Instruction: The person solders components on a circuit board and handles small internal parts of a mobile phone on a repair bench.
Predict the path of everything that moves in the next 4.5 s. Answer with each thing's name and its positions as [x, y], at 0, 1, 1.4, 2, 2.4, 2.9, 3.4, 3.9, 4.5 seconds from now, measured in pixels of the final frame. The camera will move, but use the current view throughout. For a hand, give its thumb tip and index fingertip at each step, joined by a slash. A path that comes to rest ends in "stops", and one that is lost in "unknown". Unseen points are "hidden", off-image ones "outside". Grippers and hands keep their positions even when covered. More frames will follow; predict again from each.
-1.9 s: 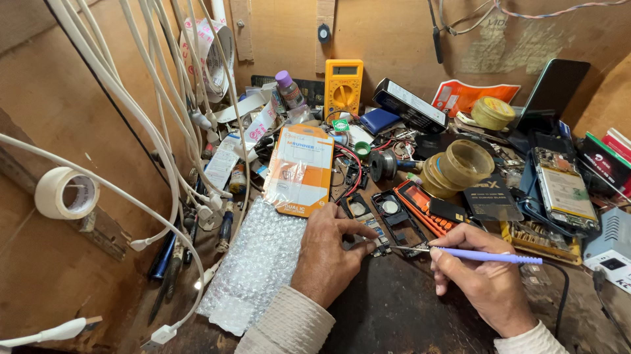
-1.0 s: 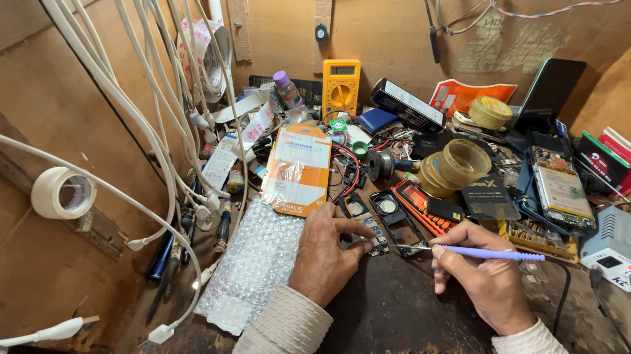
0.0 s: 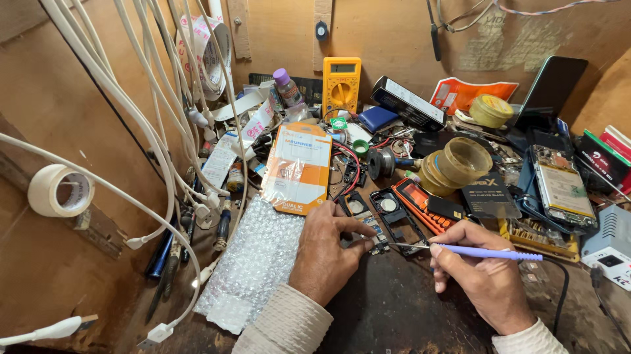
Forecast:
purple-handled soldering iron: [475, 252] [485, 234] [477, 238] [467, 241] stops
right hand: [435, 249]/[433, 247] [451, 231]/[444, 224] [446, 232]/[439, 238] [437, 237]/[432, 242] stops

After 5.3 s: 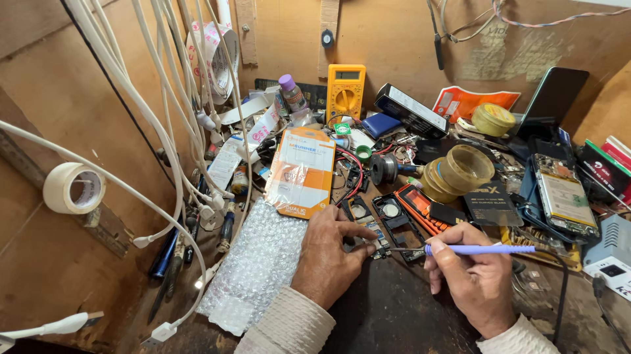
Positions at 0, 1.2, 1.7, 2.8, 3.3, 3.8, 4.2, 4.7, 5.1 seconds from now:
purple-handled soldering iron: [468, 250] [560, 268] [573, 277] [585, 282] [576, 281] [568, 280] [557, 281] [554, 277] [568, 282]
left hand: [377, 252]/[374, 239] [376, 240]/[370, 232] [464, 245]/[468, 243] [463, 243]/[469, 237] [451, 242]/[451, 239] [448, 249]/[449, 242] [441, 247]/[446, 235] [440, 248]/[447, 234] [443, 252]/[449, 242]
right hand: [436, 245]/[434, 251] [536, 248]/[528, 243] [552, 253]/[544, 249] [563, 255]/[554, 253] [549, 257]/[540, 262] [541, 259]/[531, 261] [525, 260]/[520, 264] [522, 259]/[517, 264] [537, 264]/[530, 264]

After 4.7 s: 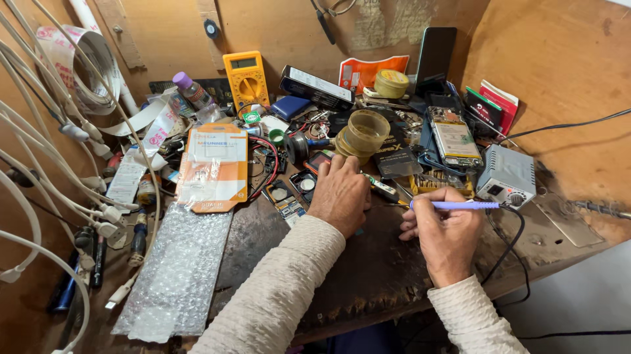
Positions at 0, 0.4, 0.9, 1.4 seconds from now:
purple-handled soldering iron: [445, 206] [455, 206] [462, 207] [458, 204]
left hand: [358, 207]/[361, 193] [360, 210]/[363, 199] [359, 197]/[360, 191] [285, 211]/[282, 210]
right hand: [419, 198]/[416, 203] [430, 198]/[425, 200] [440, 197]/[434, 200] [438, 192]/[432, 201]

